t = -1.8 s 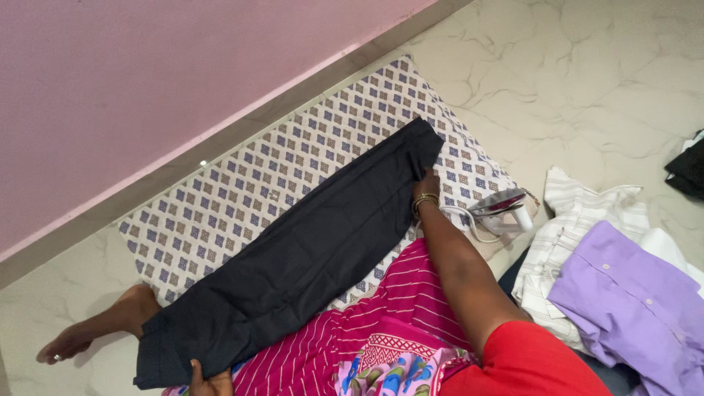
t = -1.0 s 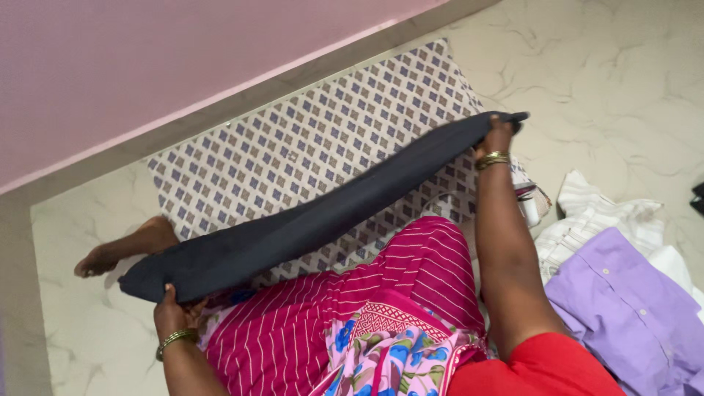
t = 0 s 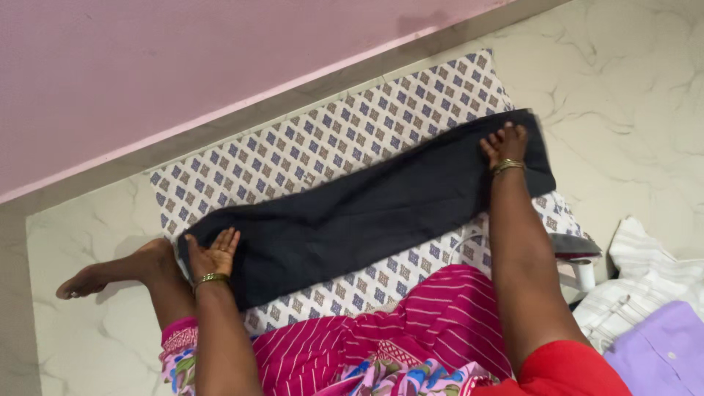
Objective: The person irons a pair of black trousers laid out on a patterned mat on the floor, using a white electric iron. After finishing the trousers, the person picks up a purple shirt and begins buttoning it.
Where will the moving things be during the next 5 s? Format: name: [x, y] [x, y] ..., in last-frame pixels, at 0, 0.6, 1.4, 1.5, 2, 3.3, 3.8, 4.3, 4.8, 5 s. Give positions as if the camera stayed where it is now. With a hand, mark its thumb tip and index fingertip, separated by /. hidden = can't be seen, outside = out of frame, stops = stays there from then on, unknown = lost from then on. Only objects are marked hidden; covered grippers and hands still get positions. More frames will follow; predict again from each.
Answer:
black trousers: [368, 215] [353, 193] [349, 203] [353, 206] [360, 205] [350, 193] stops
white electric iron: [576, 260] [576, 260] [576, 260] [576, 260] [576, 260] [527, 223] [318, 269] [238, 263] [224, 281] [208, 270]
left hand: [192, 240]/[204, 234] [232, 259]/[211, 273] [213, 273]/[228, 290] [205, 286]/[220, 300] [219, 278]/[200, 299] [284, 309]/[286, 299] [254, 269]/[239, 255] [219, 252]/[215, 245] [193, 256]/[203, 245] [194, 256]/[206, 245]
right hand: [507, 124]/[518, 120] [502, 180]/[504, 178] [509, 158]/[539, 145] [525, 163]/[538, 162] [535, 178]/[573, 175] [545, 237]/[563, 231] [339, 271]/[348, 248] [249, 272]/[246, 245] [253, 301]/[233, 275] [235, 285]/[215, 259]

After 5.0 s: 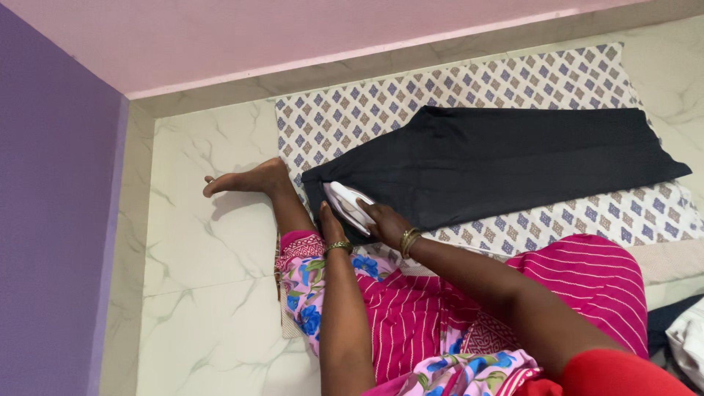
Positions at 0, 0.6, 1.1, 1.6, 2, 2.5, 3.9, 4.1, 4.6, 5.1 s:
white electric iron: [350, 207] [348, 205] [376, 200] [379, 198] [405, 195] [395, 158] [425, 152] [425, 147] [426, 177] [460, 191]
left hand: [322, 200]/[324, 198] [315, 202]/[323, 197] [344, 203]/[338, 195] [361, 210]/[345, 188] [370, 207]/[350, 191] [367, 208]/[347, 192] [391, 215]/[377, 195] [392, 215]/[378, 194] [404, 216]/[396, 195] [404, 217]/[393, 196]
right hand: [368, 227]/[358, 198] [367, 224]/[355, 198] [388, 224]/[378, 195] [389, 221]/[379, 193] [417, 218]/[410, 188] [406, 177]/[399, 149] [429, 174]/[430, 144] [429, 169]/[430, 139] [428, 200]/[426, 169] [468, 213]/[466, 185]

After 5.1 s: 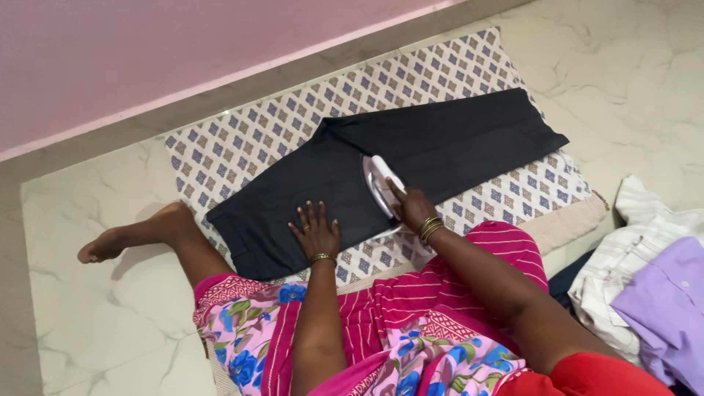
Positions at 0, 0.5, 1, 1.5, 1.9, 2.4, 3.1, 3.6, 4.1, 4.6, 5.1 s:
white electric iron: [383, 185] [454, 151] [472, 147] [389, 174] [375, 172] [372, 156] [429, 129] [472, 132] [514, 122] [532, 125] [539, 143]
left hand: [335, 221]/[320, 202] [335, 222]/[319, 203] [334, 227]/[320, 208] [331, 228]/[317, 209] [332, 229]/[319, 209] [333, 231]/[319, 211] [332, 233]/[319, 212] [333, 231]/[320, 211] [334, 231]/[322, 211] [333, 232]/[320, 212] [327, 235]/[319, 217]
right hand: [394, 206]/[386, 178] [463, 173]/[463, 143] [483, 159]/[496, 137] [409, 188]/[407, 159] [396, 193]/[393, 165] [387, 177]/[391, 151] [433, 151]/[448, 128] [473, 154]/[491, 137] [515, 142]/[536, 129] [532, 141]/[553, 129] [546, 164]/[562, 146]

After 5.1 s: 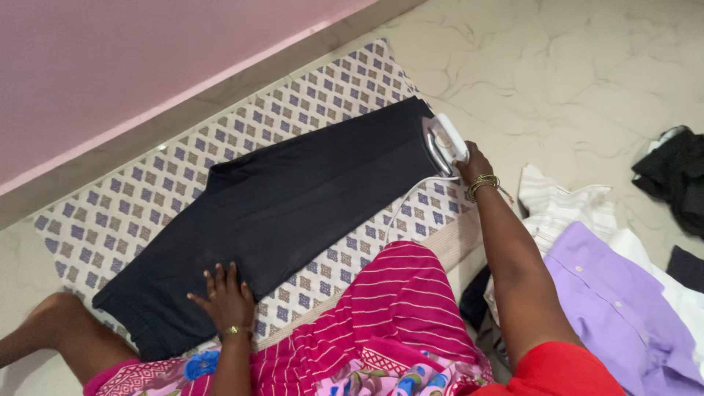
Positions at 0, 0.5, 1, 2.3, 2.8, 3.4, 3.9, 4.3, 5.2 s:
white electric iron: [443, 143] [432, 160] [404, 178] [305, 229] [277, 245] [254, 260] [262, 247] [310, 218] [390, 173]
left hand: [243, 283]/[230, 265] [244, 310]/[225, 292] [244, 311]/[225, 295] [212, 313]/[181, 320] [207, 309]/[201, 293] [190, 300]/[205, 287] [185, 304]/[206, 289] [186, 307]/[204, 291] [190, 314]/[203, 300]
right hand: [453, 162]/[464, 143] [460, 162]/[453, 146] [433, 167]/[417, 158] [333, 217]/[314, 207] [301, 257]/[302, 235] [278, 272]/[267, 242] [286, 261]/[276, 231] [328, 234]/[326, 205] [401, 191]/[409, 163]

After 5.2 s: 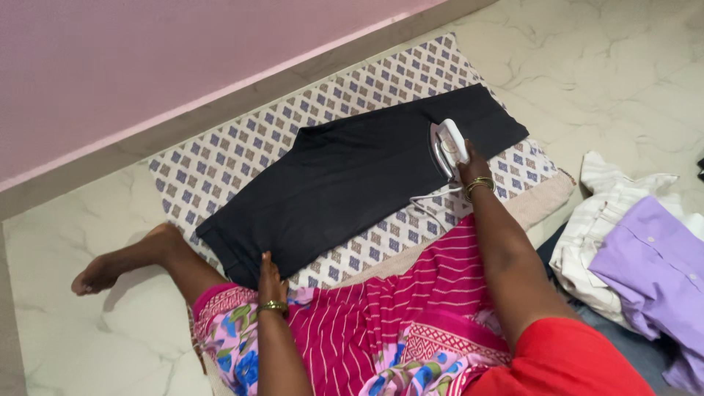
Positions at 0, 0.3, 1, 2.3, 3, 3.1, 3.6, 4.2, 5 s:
white electric iron: [448, 148] [437, 151] [362, 175] [461, 122] [490, 114] [492, 119] [511, 141] [510, 158] [492, 160]
left hand: [264, 255]/[270, 251] [281, 249]/[275, 239] [323, 224]/[306, 208] [324, 226]/[309, 211] [324, 227]/[310, 210] [323, 226]/[309, 210] [321, 227]/[308, 209] [322, 225]/[307, 209] [264, 272]/[258, 265]
right hand: [458, 165]/[467, 140] [447, 165]/[455, 141] [372, 200]/[370, 166] [469, 142]/[476, 118] [498, 130]/[505, 107] [501, 136]/[507, 112] [520, 160]/[527, 135] [518, 179]/[530, 153] [515, 173]/[515, 157]

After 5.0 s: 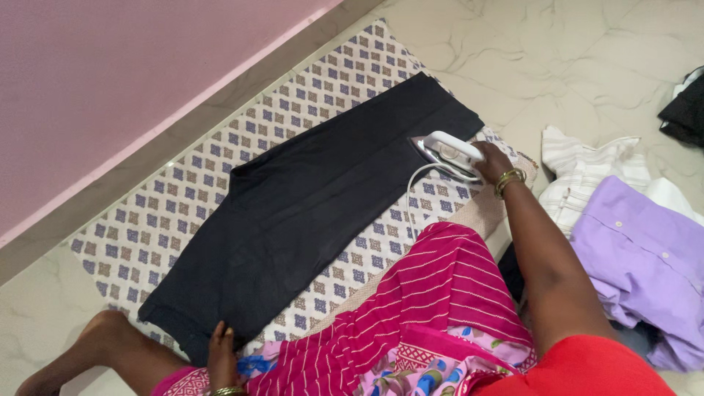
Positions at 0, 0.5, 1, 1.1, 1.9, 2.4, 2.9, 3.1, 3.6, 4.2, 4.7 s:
white electric iron: [449, 155] [428, 151] [378, 180] [366, 188] [266, 255] [235, 266] [205, 244] [219, 249] [225, 228] [231, 207] [257, 185]
left hand: [226, 332]/[221, 323] [230, 319]/[221, 317] [223, 333]/[225, 319] [223, 331]/[225, 319] [216, 321]/[206, 313] [238, 294]/[196, 285] [209, 302]/[177, 296] [207, 301]/[176, 294] [225, 288]/[199, 276] stops
right hand: [474, 166]/[472, 147] [453, 138]/[445, 129] [398, 154]/[382, 152] [387, 166]/[371, 164] [291, 259]/[282, 233] [264, 278]/[236, 254] [233, 262]/[207, 239] [243, 267]/[218, 242] [244, 250]/[225, 222] [250, 228]/[232, 201] [275, 206]/[259, 178]

